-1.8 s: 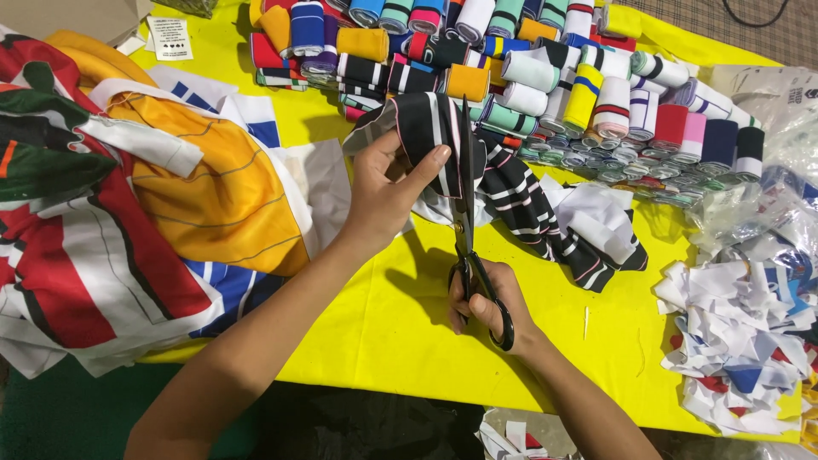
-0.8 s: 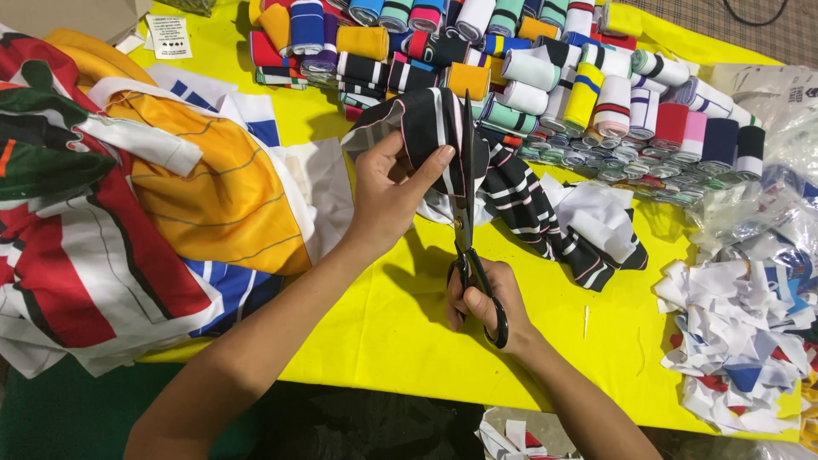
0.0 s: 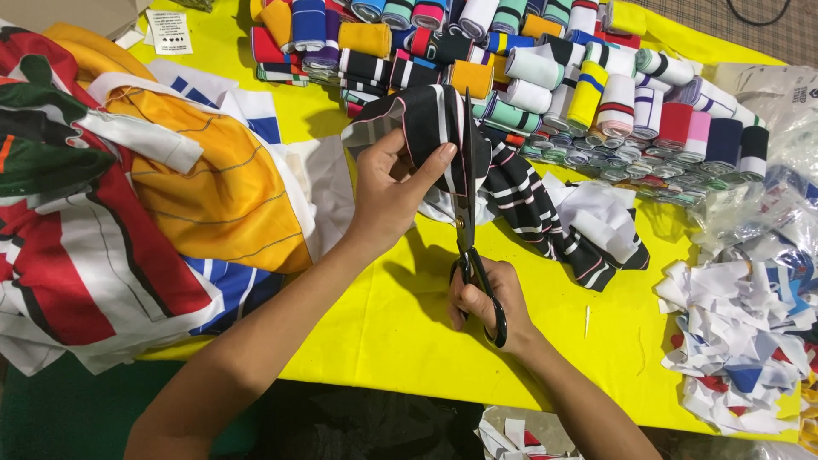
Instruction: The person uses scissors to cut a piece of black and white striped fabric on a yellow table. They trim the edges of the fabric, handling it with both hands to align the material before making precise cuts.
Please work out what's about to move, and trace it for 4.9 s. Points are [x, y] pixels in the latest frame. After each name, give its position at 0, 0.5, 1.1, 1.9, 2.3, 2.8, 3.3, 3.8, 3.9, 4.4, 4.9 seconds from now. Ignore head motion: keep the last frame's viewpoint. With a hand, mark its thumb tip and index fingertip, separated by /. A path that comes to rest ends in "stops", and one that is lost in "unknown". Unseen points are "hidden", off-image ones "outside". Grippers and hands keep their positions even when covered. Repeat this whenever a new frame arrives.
left hand: [452, 149]/[444, 125] [453, 154]/[445, 124] [454, 153]/[446, 125] [458, 156]/[451, 132] [454, 152]/[446, 130] [454, 160]/[451, 142] [456, 162]/[453, 145] [455, 163]/[452, 147] stops

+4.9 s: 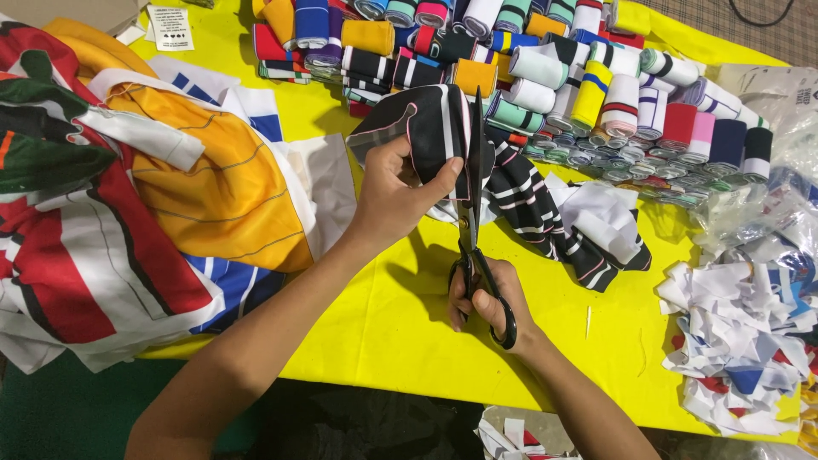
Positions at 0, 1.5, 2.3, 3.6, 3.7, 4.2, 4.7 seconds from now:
black scissors: [469, 231] [468, 230] [463, 235] [466, 234] [466, 233] [467, 232] [464, 200]
left hand: [463, 163]/[453, 151] [462, 164]/[462, 150] [449, 145]/[435, 116] [462, 149]/[443, 120] [463, 150]/[443, 119] [460, 148]/[442, 116] [457, 106]/[442, 61]
right hand: [473, 293]/[456, 298] [468, 283]/[456, 299] [455, 288]/[453, 308] [464, 288]/[455, 300] [464, 288]/[457, 303] [458, 283]/[456, 304] [469, 243]/[447, 258]

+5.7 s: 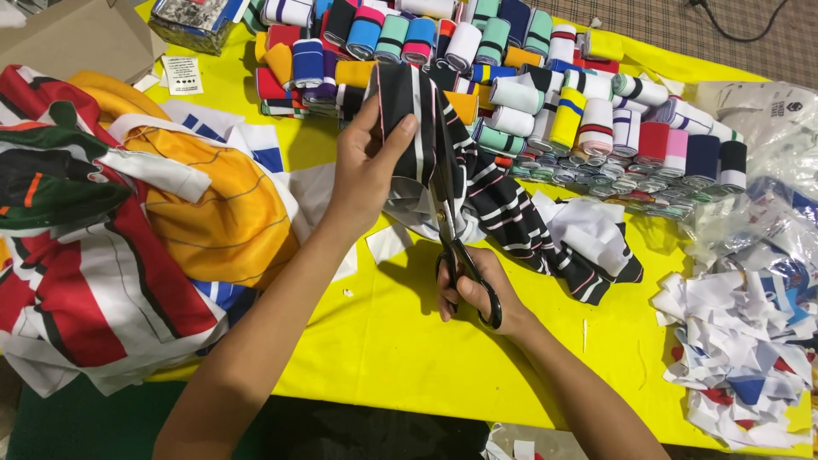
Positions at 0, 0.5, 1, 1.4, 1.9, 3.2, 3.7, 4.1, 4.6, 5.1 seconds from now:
black scissors: [447, 227] [451, 227] [448, 227] [448, 227] [452, 227] [453, 228] [456, 226] [452, 223] [450, 221] [493, 209]
left hand: [418, 123]/[409, 84] [409, 142]/[390, 95] [412, 135]/[401, 127] [410, 127]/[411, 116] [438, 153]/[430, 134] [444, 153]/[441, 151] [449, 150]/[444, 150] [441, 149]/[440, 140] [419, 135]/[419, 142] [395, 139]/[398, 141]
right hand: [461, 282]/[444, 290] [463, 284]/[444, 288] [463, 282]/[444, 289] [466, 282]/[445, 289] [467, 283]/[444, 289] [468, 278]/[444, 286] [471, 276]/[444, 284] [467, 271]/[442, 281] [462, 277]/[446, 286] [458, 252]/[467, 253]

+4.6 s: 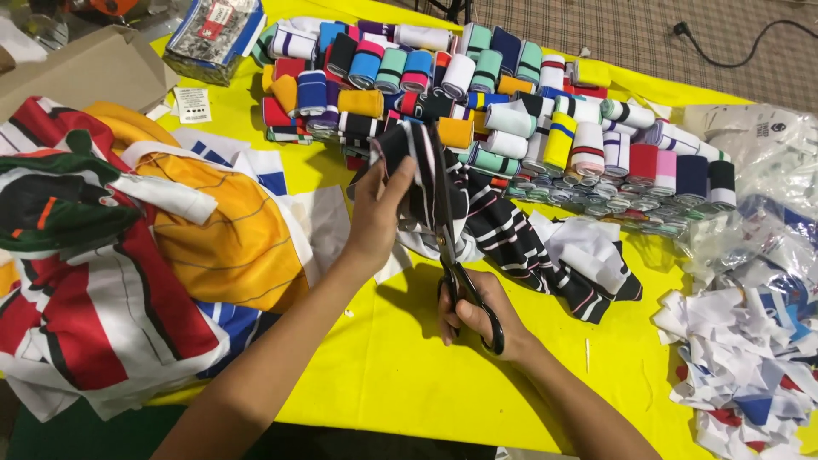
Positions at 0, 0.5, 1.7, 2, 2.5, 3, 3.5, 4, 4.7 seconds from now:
black scissors: [447, 249] [489, 238] [496, 213] [488, 206] [498, 198] [483, 200] [491, 198] [489, 200] [501, 203]
black and white striped fabric: [468, 204] [457, 202] [454, 227] [453, 228] [453, 226] [458, 217] [460, 223] stops
left hand: [416, 168]/[417, 174] [393, 171]/[396, 172] [361, 159]/[328, 123] [418, 208]/[373, 153] [475, 278]/[457, 282] [462, 253]/[444, 199] [454, 239]/[436, 211] [467, 256]/[459, 204] [467, 260]/[472, 221]
right hand: [460, 305]/[445, 314] [456, 281]/[465, 281] [478, 265]/[484, 256] [475, 269]/[479, 260] [477, 254]/[478, 242] [469, 267]/[472, 250] [468, 266]/[476, 248] [466, 268]/[476, 248] [474, 257]/[485, 244]

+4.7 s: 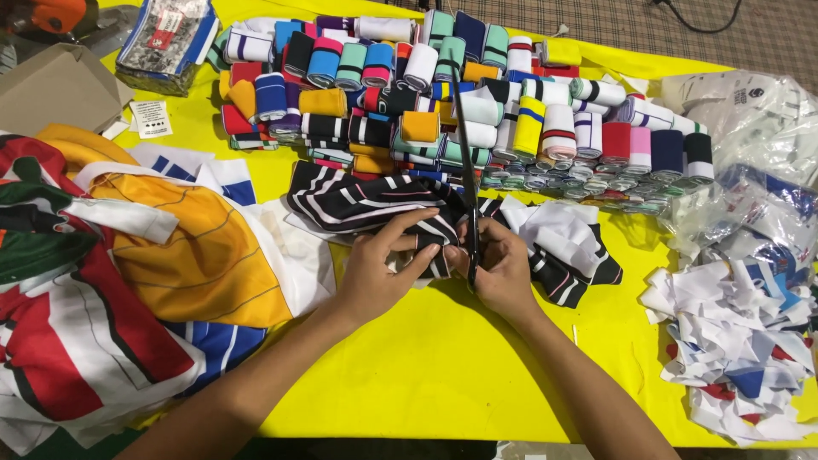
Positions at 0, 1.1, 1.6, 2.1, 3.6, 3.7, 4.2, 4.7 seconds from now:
black scissors: [469, 192] [460, 187] [467, 234] [467, 256] [474, 259] [471, 257] [460, 254] [456, 253]
black and white striped fabric: [428, 220] [420, 213] [418, 211] [412, 203] [434, 210] stops
left hand: [435, 253]/[438, 213] [427, 253]/[451, 245] [401, 221]/[389, 170] [384, 214]/[372, 152] [411, 221]/[394, 159] [405, 216]/[378, 161] [412, 224]/[383, 158] [420, 239]/[387, 151]
right hand: [446, 249]/[456, 235] [449, 251]/[455, 233] [477, 291]/[479, 289] [510, 293]/[505, 309] [495, 304]/[507, 322] [498, 303]/[504, 322] [485, 307]/[490, 323] [480, 307]/[487, 324]

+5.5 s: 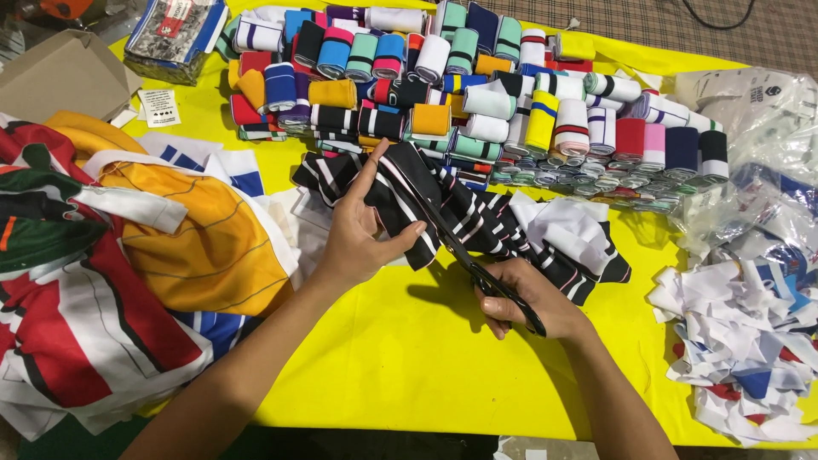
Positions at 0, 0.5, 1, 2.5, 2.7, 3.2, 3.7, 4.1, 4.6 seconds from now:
left hand: [428, 236]/[392, 142] [429, 236]/[392, 142] [429, 237]/[390, 142] [404, 201]/[371, 140] [411, 212]/[378, 142] [418, 214]/[380, 140] stops
right hand: [478, 305]/[486, 323] [474, 301]/[487, 321] [470, 303]/[486, 322] [468, 300]/[486, 320] [476, 308]/[486, 323] [478, 308]/[482, 322] [471, 306]/[480, 326] [467, 304]/[479, 324] [462, 300]/[477, 321]

